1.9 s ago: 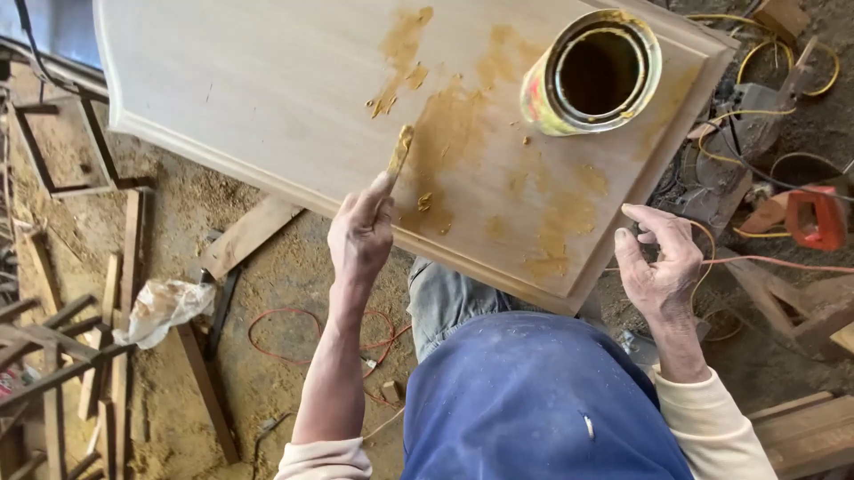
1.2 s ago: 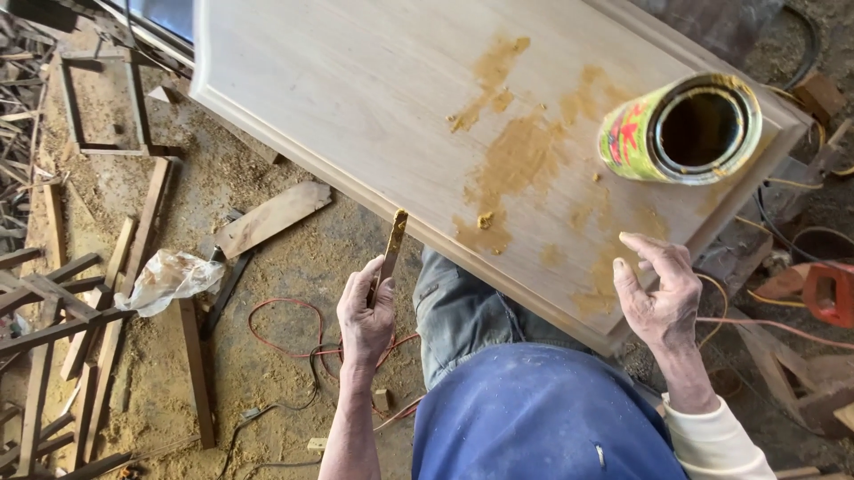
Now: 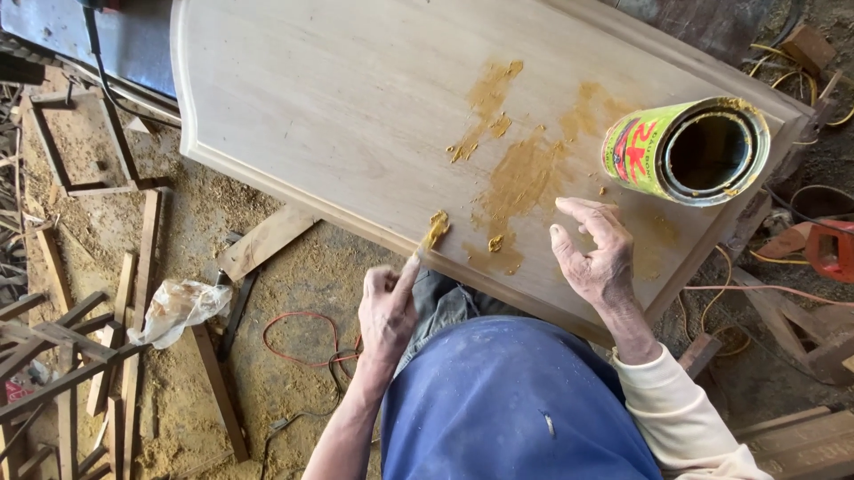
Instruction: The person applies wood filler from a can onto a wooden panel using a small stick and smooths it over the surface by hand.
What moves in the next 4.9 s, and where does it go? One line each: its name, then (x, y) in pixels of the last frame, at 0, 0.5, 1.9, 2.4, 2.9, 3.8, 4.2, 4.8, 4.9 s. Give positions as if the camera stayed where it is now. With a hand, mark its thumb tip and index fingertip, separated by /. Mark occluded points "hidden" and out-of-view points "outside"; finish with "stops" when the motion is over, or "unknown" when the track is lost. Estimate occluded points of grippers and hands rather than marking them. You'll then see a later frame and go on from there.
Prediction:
small flat filler stick: (428, 241) (427, 244) (426, 240) (405, 226) (392, 221) (385, 193) (297, 223) (339, 204) (340, 196)
left hand: (403, 285)/(418, 259) (403, 297)/(419, 271) (406, 279)/(422, 256) (389, 271)/(399, 243) (378, 261)/(386, 237) (367, 242)/(376, 218) (302, 265)/(289, 242) (327, 246)/(327, 224) (329, 235)/(330, 214)
right hand: (554, 225)/(557, 205) (549, 226)/(551, 205) (553, 222)/(556, 202) (545, 217)/(544, 195) (538, 210)/(540, 188) (518, 211)/(519, 188) (521, 211)/(520, 192) (452, 181)/(449, 160) (443, 179)/(441, 157)

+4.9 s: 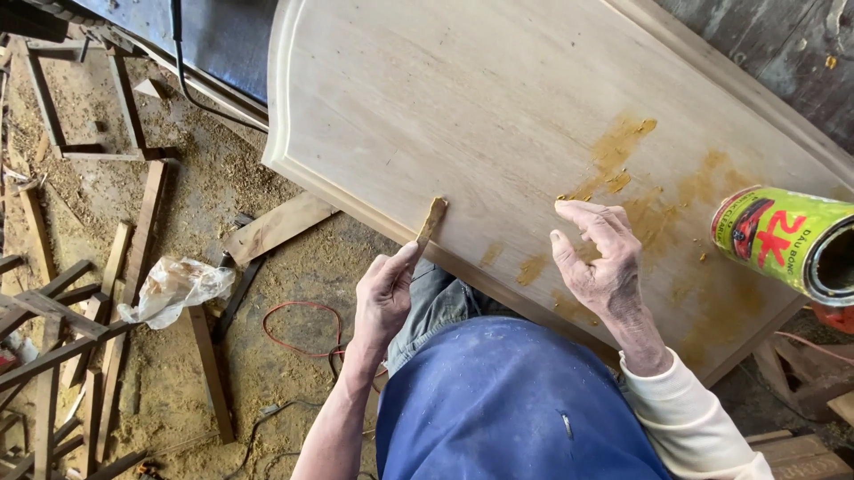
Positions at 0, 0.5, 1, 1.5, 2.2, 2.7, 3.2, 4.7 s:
small flat filler stick: (428, 227) (425, 232) (429, 240) (431, 200) (433, 201) (394, 188) (362, 208) (427, 211)
left hand: (411, 266)/(417, 246) (406, 278)/(408, 257) (398, 288)/(407, 268) (406, 249)/(412, 222) (403, 248)/(409, 226) (386, 241)/(381, 218) (366, 262)/(359, 238) (392, 251)/(395, 225)
right hand: (555, 231)/(557, 210) (565, 222)/(567, 202) (562, 221)/(567, 201) (555, 222)/(558, 201) (558, 213)/(560, 191) (427, 248)/(420, 241) (441, 245)/(436, 243) (468, 202)/(455, 185)

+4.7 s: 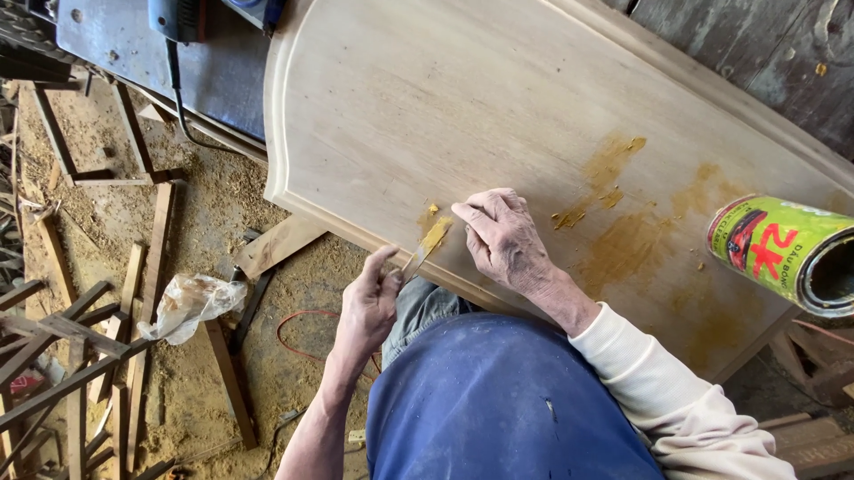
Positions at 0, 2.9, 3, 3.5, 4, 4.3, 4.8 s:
small flat filler stick: (426, 248) (409, 169) stops
left hand: (396, 276)/(397, 251) (580, 396)/(608, 404) (601, 410)/(630, 418) (619, 444)/(665, 461) outside outside outside
right hand: (467, 225)/(454, 209) (565, 374)/(559, 356) (564, 369)/(567, 346) (587, 427)/(596, 416) outside outside outside

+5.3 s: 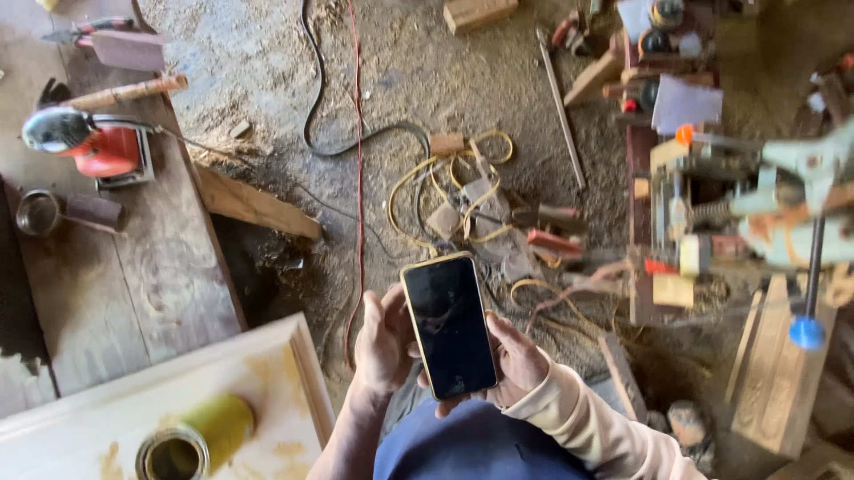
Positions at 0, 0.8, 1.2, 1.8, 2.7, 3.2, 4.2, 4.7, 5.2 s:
smartphone in a yellowish case: (450, 327) (304, 177) (250, 167) (259, 97) outside outside outside outside outside
left hand: (369, 296)/(431, 292) (349, 355)/(332, 334) (334, 344)/(321, 327) (289, 257)/(278, 240) (165, 19)/(129, 17) outside outside unknown
right hand: (491, 312)/(423, 329) (337, 154)/(279, 195) (276, 133)/(228, 186) (284, 62)/(241, 123) outside outside outside outside outside

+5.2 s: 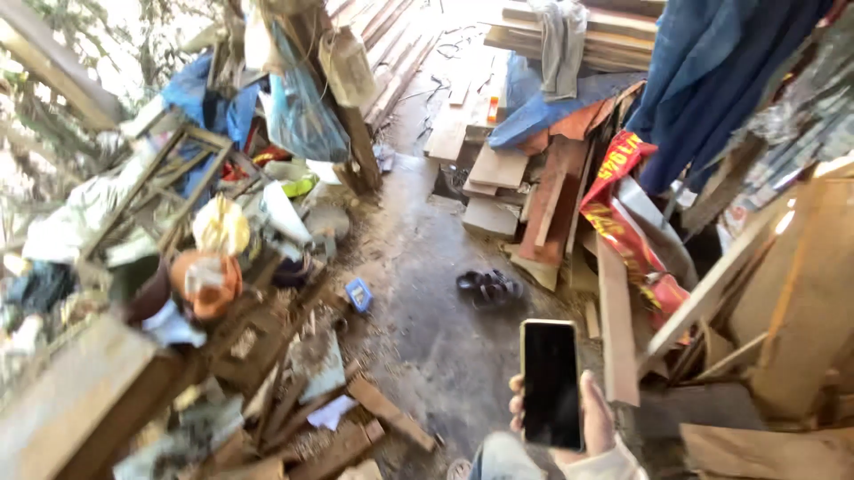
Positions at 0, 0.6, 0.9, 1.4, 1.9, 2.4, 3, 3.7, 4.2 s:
smartphone in a yellowish case: (551, 384) (438, 119) (411, 98) (381, 44) (386, 28) (381, 39) (386, 54) (399, 71) (405, 75)
white charging cable: hidden hidden hidden hidden hidden hidden outside outside (384, 61)
left hand: (370, 440)/(368, 428) (422, 147)/(417, 152) (380, 84)/(382, 83) (354, 29)/(354, 21) (365, 14)/(364, 13) (355, 21)/(358, 18) (342, 30)/(347, 31) (354, 69)/(360, 59) (302, 124)/(299, 132)
right hand: (587, 371)/(520, 370) (452, 104)/(425, 124) (419, 84)/(399, 99) (387, 31)/(371, 46) (385, 19)/(373, 34) (378, 28)/(375, 44) (385, 44)/(380, 60) (399, 57)/(397, 81) (402, 61)/(403, 85)

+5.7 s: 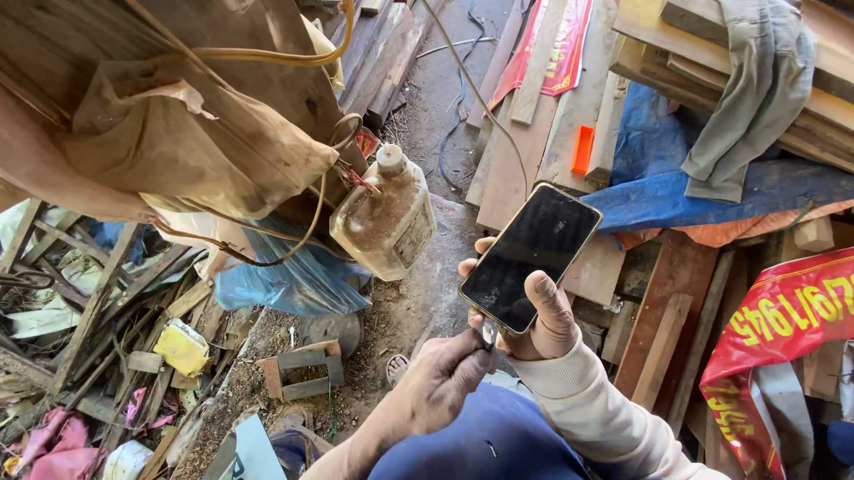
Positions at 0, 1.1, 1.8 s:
smartphone in a yellowish case: (531, 257) (566, 263) (567, 258)
white charging cable: (502, 131) (514, 211) (535, 194)
left hand: (489, 353)/(478, 372) (481, 336)/(487, 312) (484, 329)/(476, 335)
right hand: (537, 277)/(482, 246) (517, 302)/(513, 250) (517, 297)/(514, 247)

